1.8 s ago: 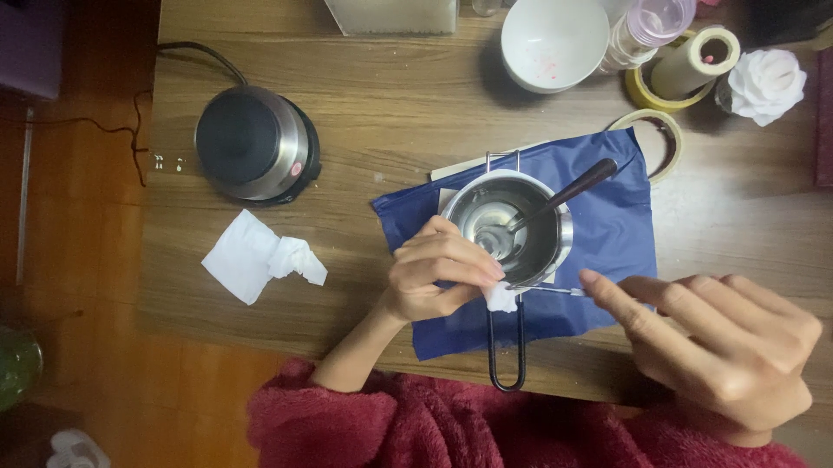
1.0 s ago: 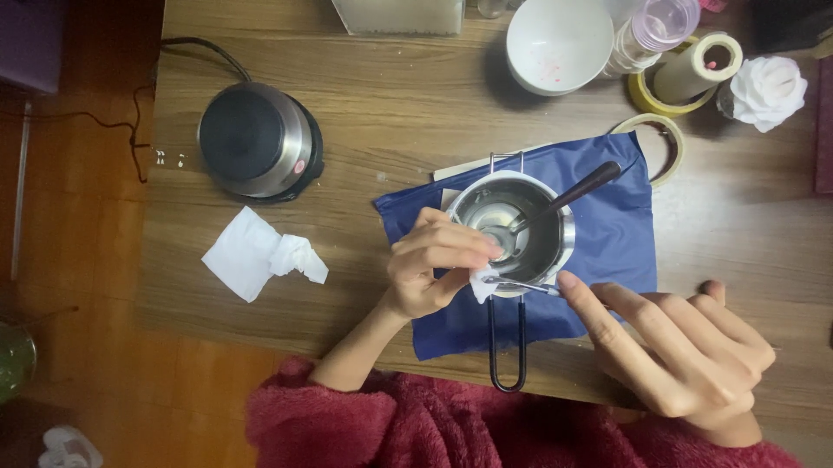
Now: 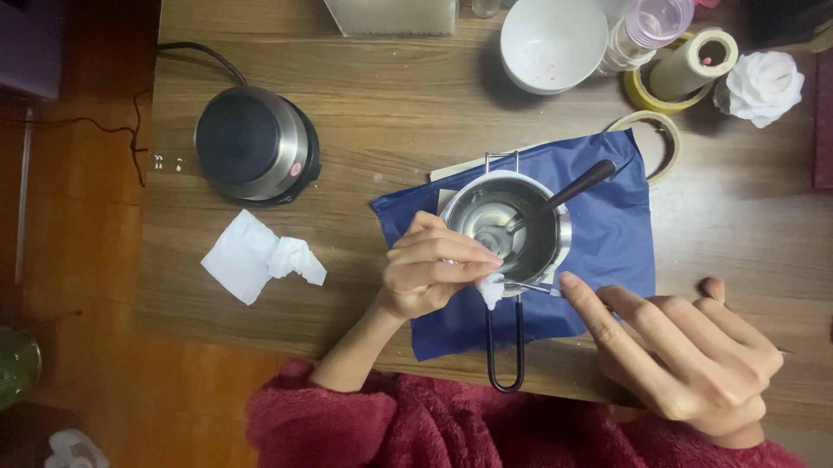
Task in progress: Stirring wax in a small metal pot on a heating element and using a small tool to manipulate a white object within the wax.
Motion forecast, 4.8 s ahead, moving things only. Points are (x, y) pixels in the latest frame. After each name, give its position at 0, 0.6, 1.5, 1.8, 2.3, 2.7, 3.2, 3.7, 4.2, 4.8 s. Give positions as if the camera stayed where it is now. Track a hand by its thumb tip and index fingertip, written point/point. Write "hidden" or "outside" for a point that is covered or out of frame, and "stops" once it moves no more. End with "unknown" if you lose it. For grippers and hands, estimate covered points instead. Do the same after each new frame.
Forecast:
white wax flower on a wick: (491, 289) (463, 259) (481, 271) (485, 275) (485, 276) (478, 265) (491, 272) (500, 273) (499, 264) (491, 261)
thin metal sculpting tool: (556, 292) (560, 290) (546, 286) (550, 290) (559, 292) (562, 289) (552, 286) (559, 284) (566, 277) (560, 281)
left hand: (482, 276)/(492, 271) (448, 257)/(464, 246) (471, 259)/(479, 257) (468, 269)/(484, 263) (468, 267)/(484, 264) (462, 259)/(482, 249) (470, 266)/(495, 250) (479, 255)/(501, 249) (497, 286)/(481, 232) (480, 267)/(476, 248)
right hand: (639, 295)/(565, 273) (614, 288)/(576, 275) (614, 299)/(561, 273) (625, 311)/(562, 273) (624, 286)/(572, 275) (633, 293)/(573, 279) (630, 307)/(565, 272) (621, 289)/(570, 271) (640, 278)/(575, 260) (631, 274)/(574, 269)

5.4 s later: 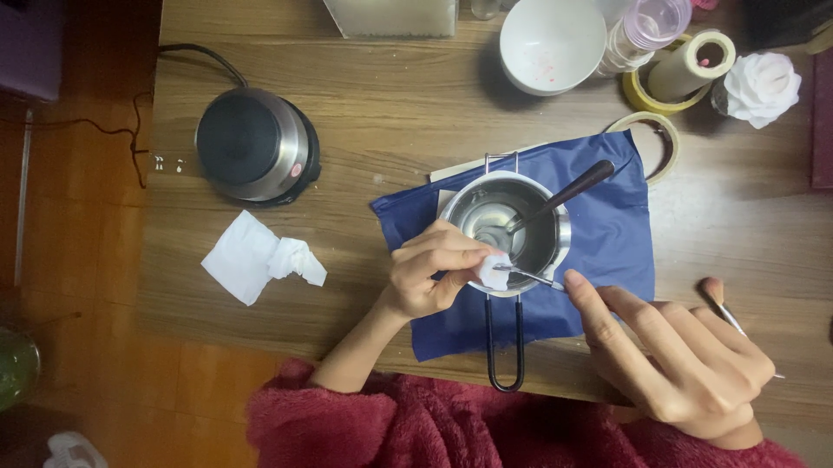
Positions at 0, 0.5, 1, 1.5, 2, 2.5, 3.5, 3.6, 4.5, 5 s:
white wax flower on a wick: (493, 270) (512, 287) (488, 258) (486, 265) (490, 269) (492, 272) (483, 275) (472, 258) (487, 223) (471, 197)
thin metal sculpting tool: (557, 286) (576, 292) (580, 286) (560, 287) (555, 285) (562, 290) (566, 302) (587, 283) (633, 166) (603, 271)
long metal spoon: (552, 203) (552, 203) (552, 203) (552, 203) (552, 203) (552, 203) (552, 203) (552, 203) (554, 211) (550, 219)
left hand: (483, 269)/(485, 259) (500, 286)/(506, 272) (475, 262)/(474, 249) (471, 270)/(478, 244) (478, 272)/(482, 250) (480, 271)/(484, 252) (469, 270)/(484, 254) (448, 264)/(470, 247) (441, 229)/(449, 221) (471, 240)/(465, 214)
right hand: (622, 292)/(570, 274) (611, 279)/(586, 277) (641, 270)/(587, 273) (612, 286)/(575, 274) (605, 279)/(568, 273) (617, 285)/(576, 274) (620, 289)/(577, 288) (609, 276)/(602, 267) (593, 175)/(589, 159) (564, 235)/(580, 219)

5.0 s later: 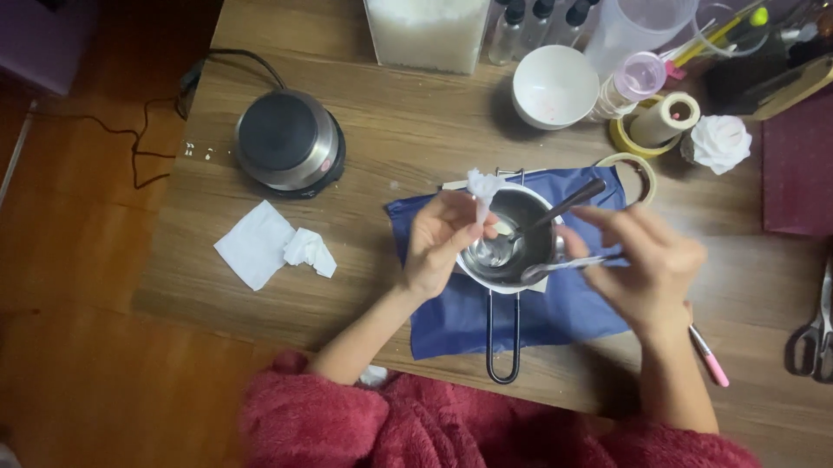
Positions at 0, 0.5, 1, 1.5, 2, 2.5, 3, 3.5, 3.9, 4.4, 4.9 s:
white wax flower on a wick: (483, 191) (498, 195) (487, 215) (488, 215) (485, 217) (478, 214) (477, 213) (479, 215) (495, 221) stops
thin metal sculpting tool: (592, 260) (624, 187) (601, 176) (672, 153) (720, 166) (710, 175) (716, 194) (720, 232) (693, 184) (614, 178) (676, 167)
long metal spoon: (549, 214) (550, 214) (545, 216) (583, 217) (597, 204) (588, 209) (590, 214) (589, 229) (593, 202) (559, 213) (585, 221)
left hand: (480, 229)/(476, 206) (464, 206)/(470, 199) (460, 206)/(459, 207) (468, 194)/(469, 207) (478, 204)/(478, 218) (469, 196)/(470, 215) (468, 194)/(470, 208) (466, 195)/(469, 206) (472, 198)/(467, 218) (463, 195)/(469, 213) (468, 197)/(477, 215)
right hand: (561, 228)/(574, 215) (595, 165)/(579, 162) (579, 180)/(566, 192) (639, 165)/(622, 172) (685, 165)/(661, 181) (674, 178)/(664, 189) (680, 186)/(649, 200) (673, 205)/(642, 221) (667, 179)/(643, 185) (592, 178)/(577, 192) (643, 168)/(624, 180)

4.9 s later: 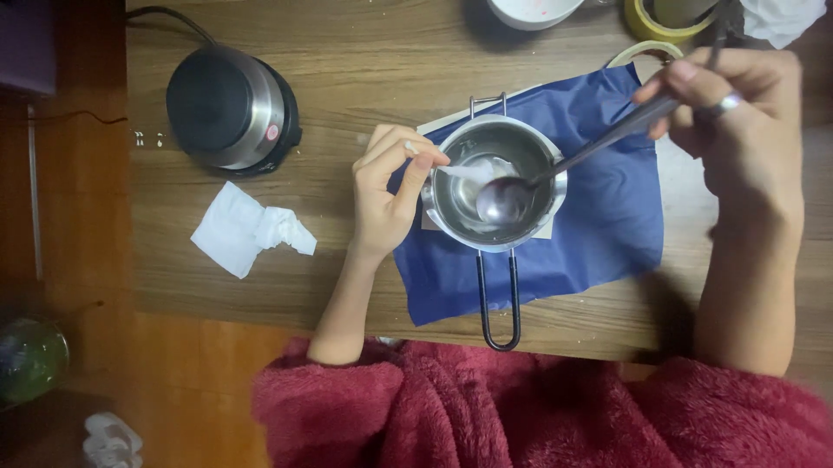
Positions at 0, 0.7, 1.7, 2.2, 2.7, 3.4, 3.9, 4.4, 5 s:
thin metal sculpting tool: (713, 55) (778, 80) (686, 78) (603, 92) (707, 47) (765, 70) (776, 98) (768, 127) (632, 88)
long metal spoon: (588, 151) (598, 140) (585, 127) (540, 154) (595, 150) (601, 129) (604, 139) (611, 138) (556, 144)
left hand: (425, 151)/(446, 169) (426, 150)/(446, 170) (418, 139)/(429, 148) (395, 131)/(397, 137) (420, 142)/(423, 144) (448, 157)/(450, 157) (441, 154)/(443, 155) (441, 154)/(441, 151) (421, 147)/(425, 146)
right hand: (663, 66)/(638, 86) (730, 82)/(702, 108) (653, 67)/(623, 88) (578, 99)/(562, 123) (664, 64)/(639, 84) (721, 72)/(702, 93) (731, 88)/(674, 110) (725, 115)/(669, 118) (601, 92)/(584, 110)

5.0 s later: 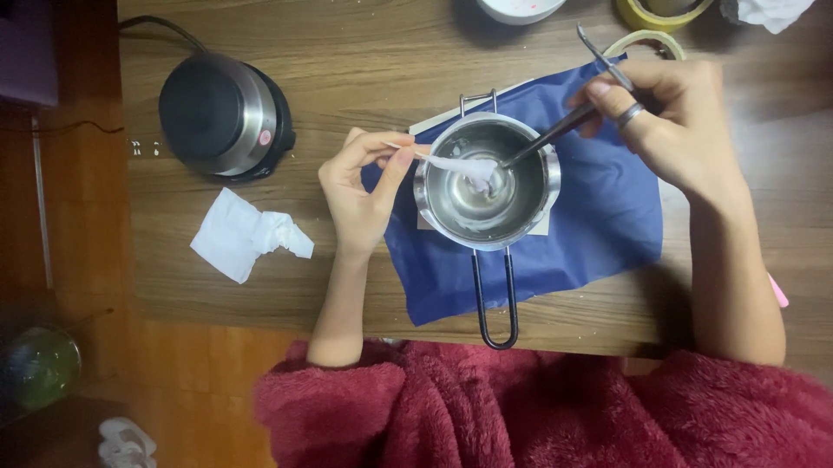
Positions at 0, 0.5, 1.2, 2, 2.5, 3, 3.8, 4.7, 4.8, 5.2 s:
white wax flower on a wick: (472, 169) (463, 158) (471, 177) (467, 181) (461, 178) (448, 173) (460, 182) (459, 151) (459, 151) (464, 181)
thin metal sculpting tool: (621, 78) (648, 62) (754, 57) (711, 67) (607, 80) (673, 57) (774, 95) (617, 88) (607, 94) (638, 83)
long metal spoon: (547, 138) (558, 148) (575, 127) (575, 124) (537, 142) (560, 148) (565, 140) (527, 150) (525, 151) (508, 167)
left hand: (409, 147)/(413, 146) (407, 140)/(413, 141) (425, 147)/(428, 149) (412, 145)/(413, 145) (405, 143)/(408, 140) (412, 146)/(413, 141) (414, 146)/(418, 145) (387, 139)/(397, 146) (389, 140)/(399, 148) (422, 168)/(389, 178)
right hand: (589, 84)/(574, 102) (612, 74)/(595, 91) (710, 62)/(686, 92) (668, 70)/(637, 74) (581, 88)/(565, 111) (639, 75)/(618, 89) (733, 108)/(676, 101) (589, 99)/(583, 115) (583, 99)/(587, 125) (620, 82)/(630, 84)

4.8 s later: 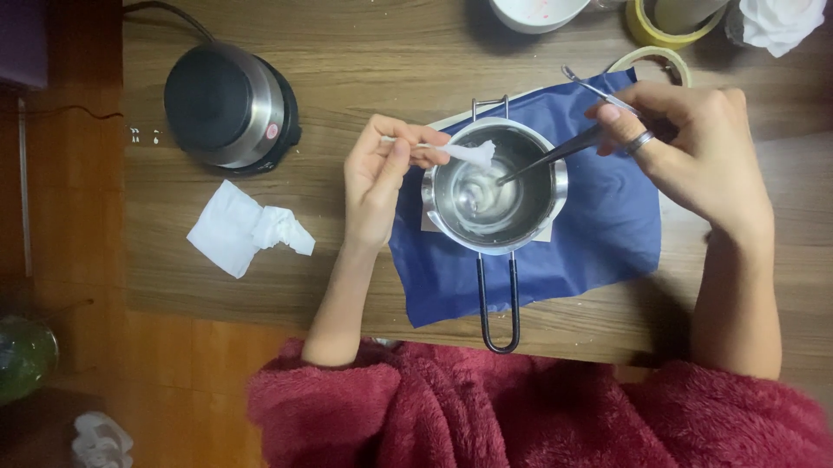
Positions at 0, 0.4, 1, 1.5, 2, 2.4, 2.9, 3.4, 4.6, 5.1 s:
white wax flower on a wick: (474, 153) (477, 183) (472, 192) (497, 206) (502, 208) (490, 185) (470, 179) (456, 153) (462, 160) (485, 190)
thin metal sculpting tool: (621, 105) (654, 96) (575, 185) (566, 189) (559, 185) (592, 165) (662, 148) (613, 104) (755, 175) (755, 192)
long metal spoon: (552, 156) (540, 170) (540, 170) (540, 170) (540, 170) (540, 170) (540, 170) (540, 156) (640, 132) (649, 138)
left hand: (405, 139)/(414, 147) (436, 169)/(402, 177) (418, 163)/(399, 164) (442, 182)/(424, 177) (486, 200)/(490, 181) (459, 183)/(475, 174) (437, 178)/(451, 174) (419, 158)/(437, 153) (436, 168)/(453, 161) (472, 200)/(468, 195)
right hand: (598, 108)/(599, 134) (637, 93)/(645, 97) (542, 194)/(541, 169) (523, 204)/(528, 203) (524, 199)/(530, 201) (543, 177)/(551, 177) (626, 139)/(649, 103) (576, 132)/(570, 122) (769, 138)/(779, 96) (795, 155)/(818, 108)

